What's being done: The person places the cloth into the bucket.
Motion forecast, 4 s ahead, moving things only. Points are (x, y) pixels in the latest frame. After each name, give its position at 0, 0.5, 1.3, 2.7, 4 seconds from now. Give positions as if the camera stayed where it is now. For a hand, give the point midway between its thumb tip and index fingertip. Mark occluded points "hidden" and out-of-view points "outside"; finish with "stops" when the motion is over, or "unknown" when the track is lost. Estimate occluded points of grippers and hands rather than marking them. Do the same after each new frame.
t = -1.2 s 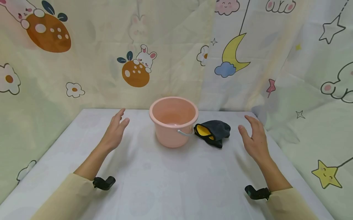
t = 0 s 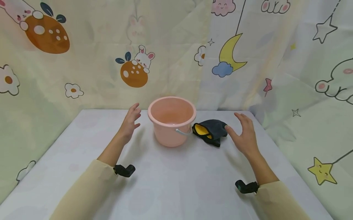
dark gray and yellow cloth: (210, 131) (210, 131) (208, 131) (207, 130) (216, 120)
left hand: (139, 106) (147, 107) (152, 109) stops
right hand: (232, 121) (227, 121) (214, 128) (218, 133) (227, 123)

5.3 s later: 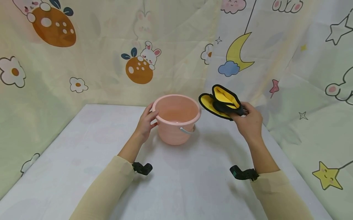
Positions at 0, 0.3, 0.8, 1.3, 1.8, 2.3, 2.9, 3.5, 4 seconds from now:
dark gray and yellow cloth: (222, 103) (219, 98) (209, 94) (198, 90) (186, 92) (179, 102) (174, 108) (172, 110) (173, 118)
right hand: (234, 107) (231, 102) (220, 98) (210, 95) (197, 96) (190, 104) (185, 107) (180, 107) (180, 107)

